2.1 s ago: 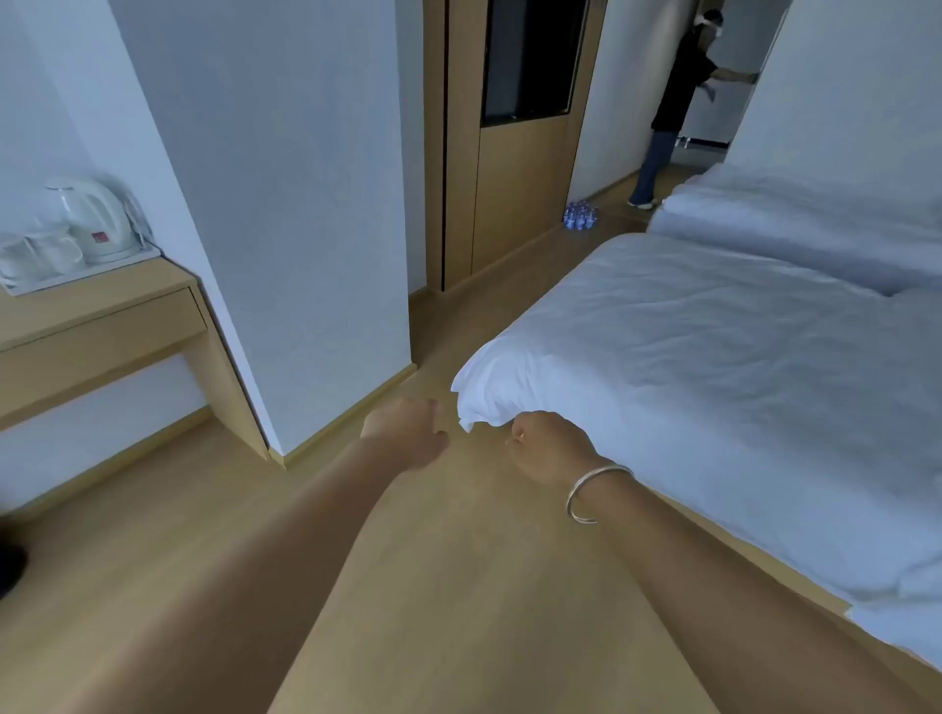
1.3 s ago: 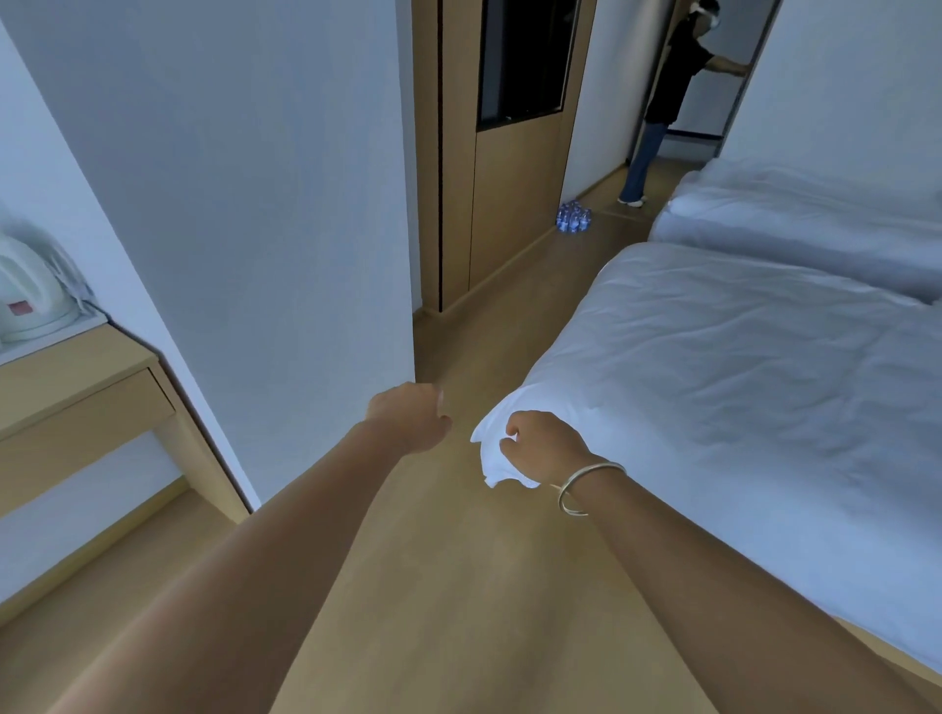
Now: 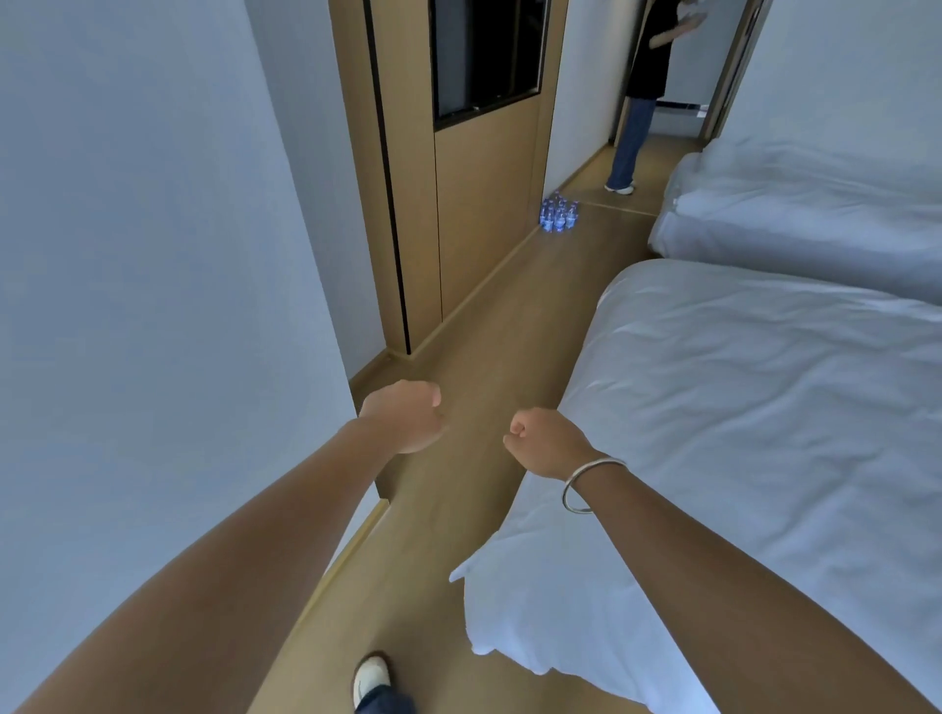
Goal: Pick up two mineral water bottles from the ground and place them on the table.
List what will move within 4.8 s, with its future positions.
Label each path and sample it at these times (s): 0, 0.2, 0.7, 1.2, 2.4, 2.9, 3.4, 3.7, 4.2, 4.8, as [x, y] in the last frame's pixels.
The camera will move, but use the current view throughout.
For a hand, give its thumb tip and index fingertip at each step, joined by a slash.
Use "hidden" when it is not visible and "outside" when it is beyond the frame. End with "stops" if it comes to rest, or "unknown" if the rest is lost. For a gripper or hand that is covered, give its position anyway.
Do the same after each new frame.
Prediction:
left hand: [439, 408]/[436, 395] [436, 363]/[434, 356] [408, 276]/[406, 278] [452, 250]/[449, 256] [507, 176]/[505, 180] [519, 172]/[517, 176] [546, 152]/[544, 156] [548, 147]/[545, 148] [552, 129]/[551, 131] [567, 132]/[565, 131]
right hand: [517, 435]/[522, 442] [503, 386]/[509, 396] [459, 306]/[463, 312] [492, 268]/[495, 277] [535, 188]/[535, 194] [545, 177]/[546, 183] [568, 160]/[569, 164] [571, 156]/[572, 160] [574, 136]/[575, 141] [588, 136]/[589, 136]

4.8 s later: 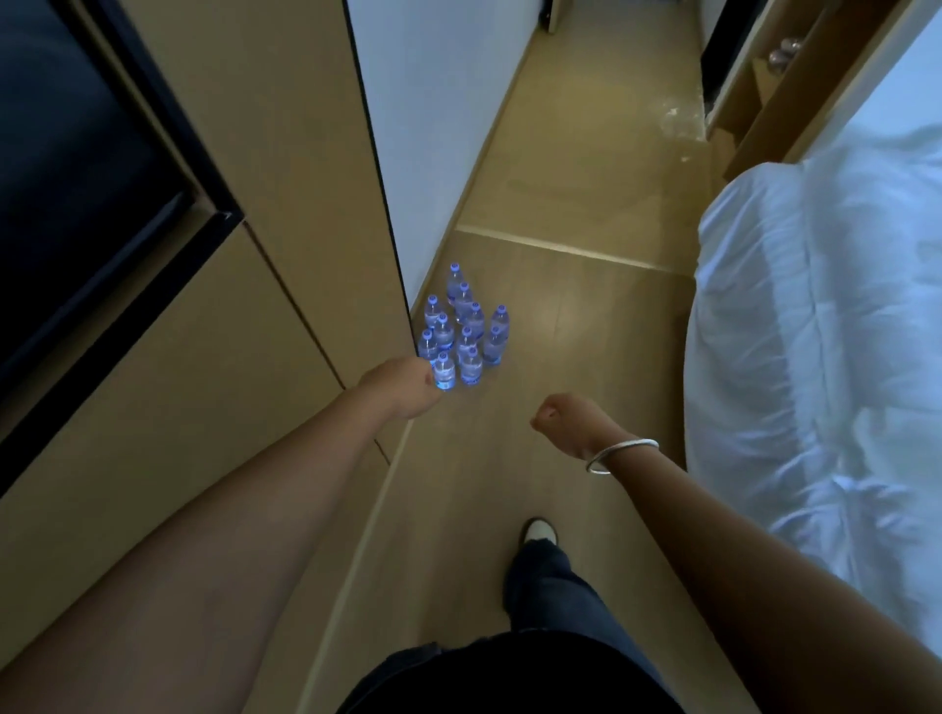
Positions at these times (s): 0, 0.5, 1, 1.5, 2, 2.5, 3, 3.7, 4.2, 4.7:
mineral water bottle with blue label: [443, 372] [443, 372] [443, 372] [443, 372] [443, 372] [447, 376] [442, 351] [391, 379] outside outside
mineral water bottle with blue label: [469, 367] [469, 367] [469, 367] [469, 367] [469, 367] [477, 370] [471, 329] [435, 315] [358, 580] outside
left hand: [435, 388]/[426, 396] [487, 305]/[480, 319] [450, 318]/[447, 323] [449, 369]/[437, 363] [457, 366]/[443, 362] [456, 367]/[443, 362] [454, 339]/[438, 337] [387, 342]/[379, 349] outside unknown
right hand: [538, 420]/[545, 430] [566, 310]/[570, 320] [512, 319]/[516, 323] [478, 361]/[481, 363] [464, 371]/[472, 356] [468, 360]/[476, 358] [463, 322]/[466, 311] [420, 303]/[423, 298] [327, 627]/[352, 548] unknown

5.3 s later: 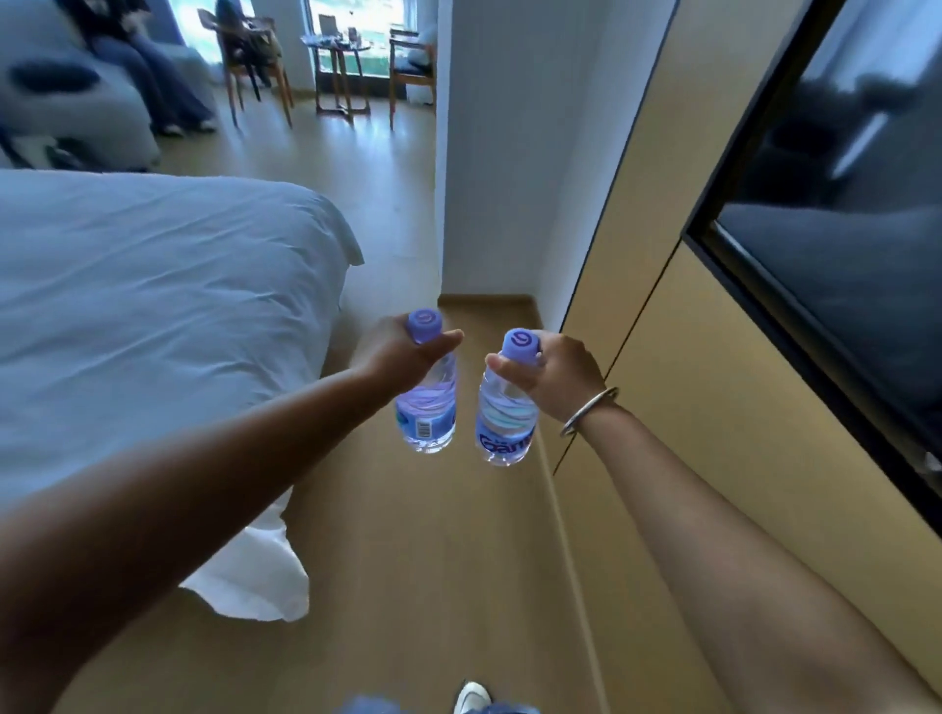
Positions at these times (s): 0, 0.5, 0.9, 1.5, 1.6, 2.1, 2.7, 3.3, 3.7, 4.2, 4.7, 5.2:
mineral water bottle with blue label: [425, 386] [370, 300] [323, 200] [332, 162] [335, 147] [342, 115] [358, 75] [371, 66] [367, 64] [358, 41] [377, 41] [425, 21]
mineral water bottle with blue label: [509, 400] [431, 303] [375, 211] [371, 160] [372, 145] [377, 111] [383, 76] [389, 69] [389, 64] [380, 47] [395, 47] [442, 25]
left hand: [459, 328]/[433, 351] [390, 251]/[377, 267] [347, 168]/[335, 175] [347, 129]/[338, 144] [349, 118]/[340, 130] [352, 86]/[343, 99] [371, 58]/[364, 66] [380, 55]/[372, 58] [375, 48]/[369, 58] [367, 32]/[361, 35] [387, 34]/[379, 35] [434, 13]/[429, 17]
right hand: [489, 354]/[511, 369] [411, 265]/[430, 279] [361, 178]/[381, 195] [360, 130]/[374, 145] [360, 119]/[374, 129] [366, 87]/[378, 97] [377, 58]/[387, 64] [382, 53]/[392, 61] [381, 46]/[390, 57] [376, 32]/[383, 41] [392, 34]/[399, 38] [442, 16]/[448, 17]

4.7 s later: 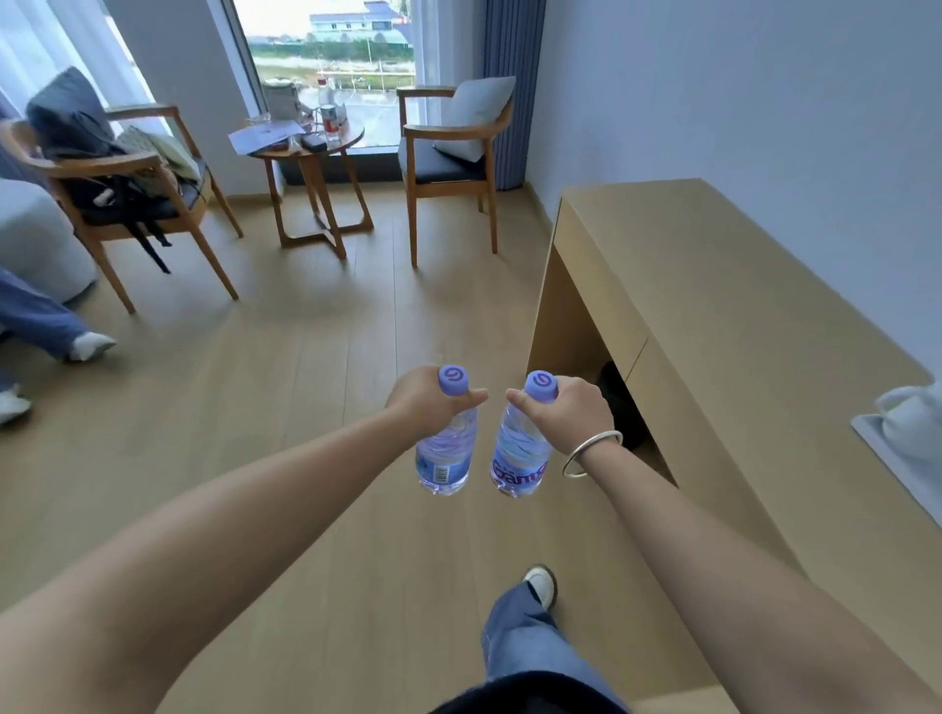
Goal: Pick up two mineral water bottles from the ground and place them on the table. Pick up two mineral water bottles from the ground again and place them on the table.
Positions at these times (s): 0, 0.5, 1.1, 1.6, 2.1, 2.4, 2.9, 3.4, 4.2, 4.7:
mineral water bottle with blue label: [446, 433] [597, 236] [778, 219] [806, 233] [807, 239] [805, 246] [805, 246] hidden hidden hidden
mineral water bottle with blue label: [524, 436] [670, 254] [825, 256] [841, 278] [845, 284] [848, 287] [848, 287] hidden hidden hidden
left hand: [486, 388]/[452, 402] [632, 203]/[608, 218] [824, 213]/[793, 198] [851, 237]/[825, 217] [847, 232]/[834, 231] [828, 256]/[817, 227] [834, 362]/[864, 359] outside unknown
right hand: [507, 389]/[548, 416] [671, 219]/[712, 238] [840, 220]/[858, 237] [861, 240]/[868, 255] [873, 245]/[885, 260] [868, 246]/[920, 275] [872, 348]/[876, 360] outside unknown

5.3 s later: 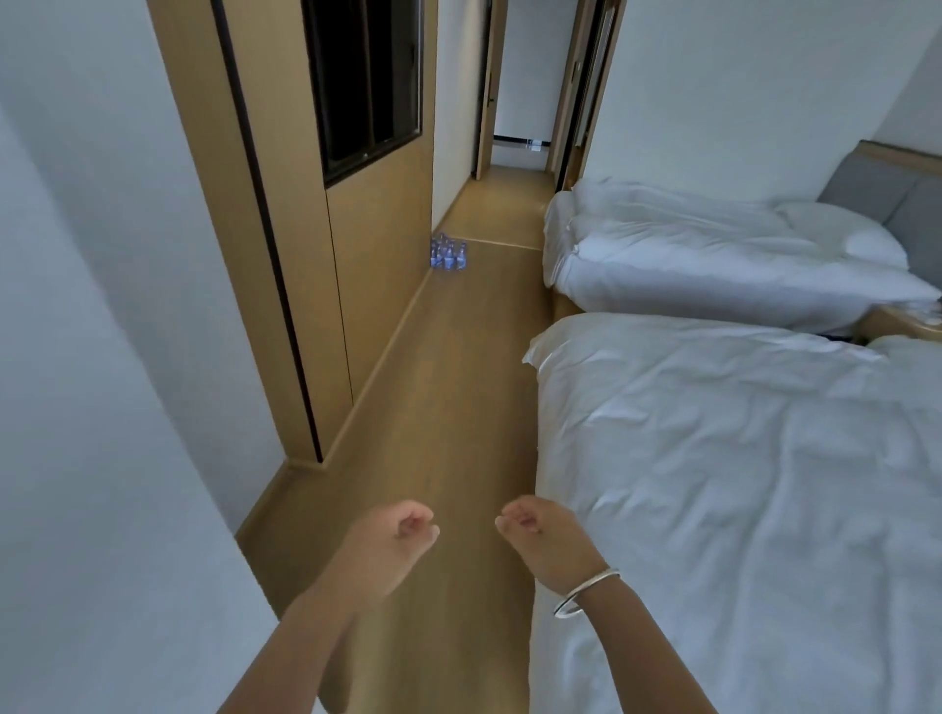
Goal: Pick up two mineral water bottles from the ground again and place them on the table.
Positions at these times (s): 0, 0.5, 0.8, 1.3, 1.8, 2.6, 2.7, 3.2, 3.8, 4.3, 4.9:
left hand: [437, 521]/[438, 510] [477, 374]/[476, 374] [483, 295]/[482, 296] [505, 268]/[505, 268] [522, 243]/[521, 240] [498, 194]/[497, 194] [497, 193]/[496, 194] [502, 175]/[501, 177] [492, 165]/[490, 167] [479, 163]/[481, 161] [475, 180]/[474, 183]
right hand: [497, 514]/[499, 515] [515, 376]/[518, 384] [513, 303]/[515, 310] [536, 268]/[537, 276] [553, 243]/[552, 250] [523, 203]/[524, 207] [522, 202]/[522, 206] [524, 183]/[524, 187] [508, 170]/[508, 174] [495, 164]/[495, 168] [486, 177]/[488, 180]

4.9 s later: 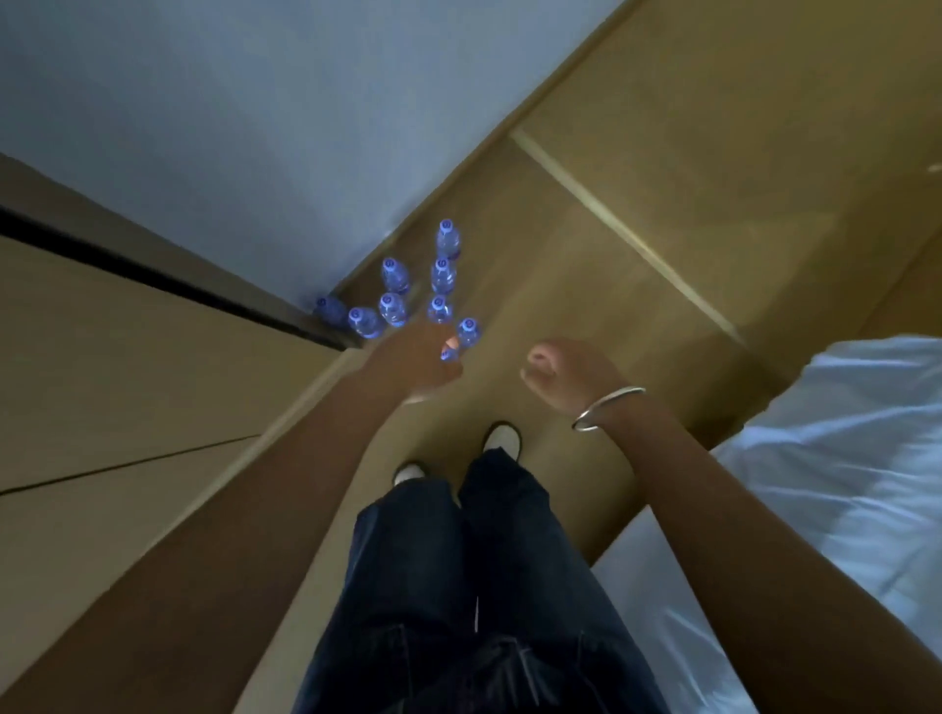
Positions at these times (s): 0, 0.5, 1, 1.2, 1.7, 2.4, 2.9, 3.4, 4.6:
mineral water bottle with blue label: [449, 350] [449, 350] [449, 350] [449, 353] [427, 354] [366, 356] [93, 584] outside outside
mineral water bottle with blue label: [467, 333] [467, 333] [467, 333] [461, 330] [471, 339] [411, 333] [152, 500] outside hidden
left hand: [455, 355]/[456, 343] [447, 364]/[445, 329] [442, 361]/[443, 338] [441, 359]/[444, 344] [442, 358]/[445, 343] [364, 362]/[350, 346] outside unknown
right hand: [528, 366]/[539, 368] [474, 341]/[482, 325] [466, 334]/[463, 318] [472, 332]/[465, 319] [473, 332]/[473, 324] [408, 323]/[403, 311] [42, 531]/[43, 526] unknown

